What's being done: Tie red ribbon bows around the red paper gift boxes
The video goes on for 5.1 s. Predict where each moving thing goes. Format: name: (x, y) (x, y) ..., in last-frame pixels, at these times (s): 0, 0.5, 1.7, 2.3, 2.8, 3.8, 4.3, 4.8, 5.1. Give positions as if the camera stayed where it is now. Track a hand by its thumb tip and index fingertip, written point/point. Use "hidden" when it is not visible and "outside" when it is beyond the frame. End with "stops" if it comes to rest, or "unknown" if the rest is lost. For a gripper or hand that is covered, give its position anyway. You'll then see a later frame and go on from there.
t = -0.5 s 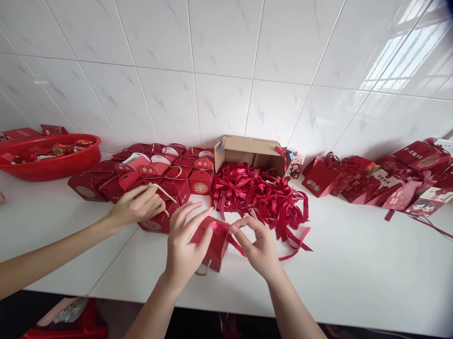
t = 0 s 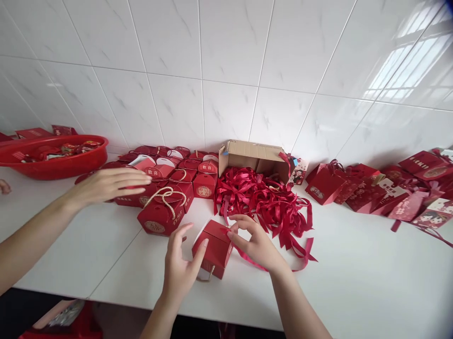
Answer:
red paper gift box with rope handles: (213, 250) (215, 251) (213, 256) (227, 259) (230, 256) (234, 255) stops
red satin ribbon: (273, 266) hidden (230, 267) (250, 263) (254, 256) (234, 241) stops
left hand: (203, 241)/(194, 226) (207, 231)/(203, 225) (210, 232)/(207, 233) (223, 250)/(217, 238) (208, 236)/(209, 244) (210, 236)/(213, 228) (198, 228)/(201, 223) (201, 240)/(197, 247) (193, 235)/(186, 240)

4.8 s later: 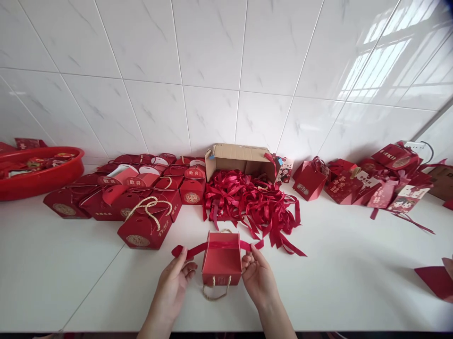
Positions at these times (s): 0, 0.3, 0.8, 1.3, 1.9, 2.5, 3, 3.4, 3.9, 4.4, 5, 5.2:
red satin ribbon: (222, 245) (221, 245) (223, 244) (221, 255) (223, 252) (222, 254) (235, 219) (233, 222) (221, 223) (229, 248) (232, 248) (232, 251)
left hand: (189, 250)/(186, 258) (179, 245)/(173, 251) (129, 233)/(146, 237) (191, 201)/(185, 214) (207, 200)/(205, 209) (209, 201)/(210, 206) (238, 211)/(230, 213) (237, 219)/(229, 207) (215, 204)/(224, 198) (168, 257)/(167, 253) (220, 255)/(212, 251) (223, 260)/(225, 259)

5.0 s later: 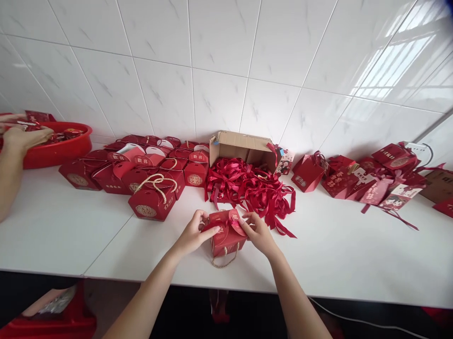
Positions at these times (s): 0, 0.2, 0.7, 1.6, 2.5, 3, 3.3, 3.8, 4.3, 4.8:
red paper gift box with rope handles: (226, 234) (226, 233) (228, 237) (227, 239) (228, 240) (227, 239) (234, 240) (231, 241) (226, 241) (225, 246)
red satin ribbon: (229, 222) (230, 224) (226, 228) (226, 232) (229, 233) (230, 231) (240, 228) (237, 224) (226, 227) (224, 225)
left hand: (219, 226)/(211, 223) (221, 229)/(222, 230) (220, 230)/(213, 231) (223, 231)/(219, 230) (219, 225)/(211, 234) (213, 224)/(208, 220) (236, 227)/(239, 209) (231, 218)/(228, 198) (218, 229)/(225, 213) (217, 225)/(203, 237)
right hand: (239, 221)/(239, 221) (240, 223)/(249, 236) (246, 234)/(255, 245) (243, 238)/(252, 253) (247, 242)/(247, 246) (255, 228)/(253, 238) (247, 226)/(239, 230) (237, 230)/(232, 223) (233, 226)/(230, 230) (231, 224)/(227, 229)

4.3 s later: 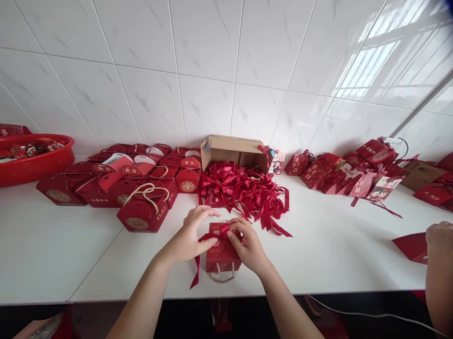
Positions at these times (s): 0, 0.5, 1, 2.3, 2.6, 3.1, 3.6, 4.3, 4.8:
red satin ribbon: (222, 234) (220, 232) (226, 233) (221, 233) (221, 230) (223, 234) (222, 247) (220, 253) (219, 251)
left hand: (214, 236)/(220, 219) (213, 233)/(199, 246) (235, 217)/(240, 226) (218, 235)/(221, 235) (220, 229)/(221, 224) (216, 235)/(219, 237) (215, 234)/(216, 237) (209, 230)/(212, 232) (215, 237)/(211, 240)
right hand: (229, 232)/(226, 236) (227, 230)/(223, 236) (221, 239)/(222, 241) (226, 236)/(222, 238) (222, 235)/(222, 248) (227, 240)/(221, 241) (230, 242)/(231, 230) (237, 246)/(215, 247) (234, 244)/(216, 250)

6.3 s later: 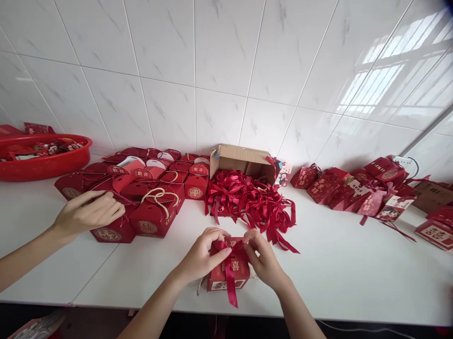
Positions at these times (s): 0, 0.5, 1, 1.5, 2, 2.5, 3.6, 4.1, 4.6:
red paper gift box with rope handles: (229, 265) (229, 267) (229, 266) (229, 267) (228, 270) (230, 269) (353, 226) stops
red satin ribbon: (231, 254) (232, 259) (234, 257) (235, 257) (234, 259) (235, 262) (356, 217) stops
left hand: (229, 248)/(221, 251) (233, 245)/(229, 249) (234, 251)/(228, 253) (232, 247)/(230, 250) (236, 256)/(230, 260) (237, 260)/(231, 261) (229, 286)/(233, 262) unknown
right hand: (247, 243)/(243, 245) (242, 253)/(249, 255) (251, 243)/(257, 246) (245, 246)/(245, 253) (248, 248)/(250, 260) (250, 248)/(252, 259) (302, 267)/(320, 259) (301, 269)/(312, 261) (302, 271)/(312, 263)

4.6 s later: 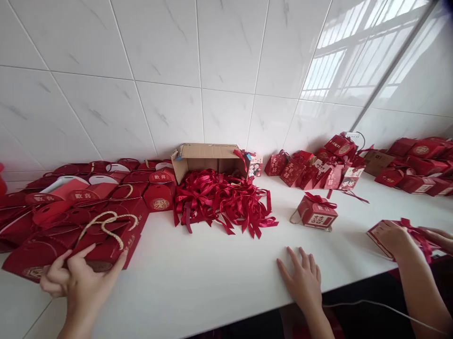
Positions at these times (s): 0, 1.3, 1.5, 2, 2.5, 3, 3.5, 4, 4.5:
red paper gift box with gold emblem and rope handles: (105, 245) (200, 256) (200, 256) (204, 256) (204, 256) (198, 258) (198, 256) (198, 263) (197, 262)
red satin ribbon: hidden (264, 198) (288, 220) (225, 236) (221, 237) (205, 232) (223, 258) (211, 276) (212, 275)
left hand: (127, 254)/(100, 244) (179, 291)/(187, 296) (185, 271)/(190, 256) (201, 252)/(208, 243) (199, 245)/(206, 245) (194, 235)/(198, 230) (178, 249)/(178, 246) (176, 254)/(174, 250) (170, 248)/(169, 252)
right hand: (280, 262)/(289, 250) (294, 204)/(289, 211) (325, 209)/(310, 220) (218, 244)/(224, 244) (212, 244)/(218, 244) (203, 232)/(201, 236) (236, 228)/(234, 233) (187, 242)/(186, 253) (185, 242)/(179, 248)

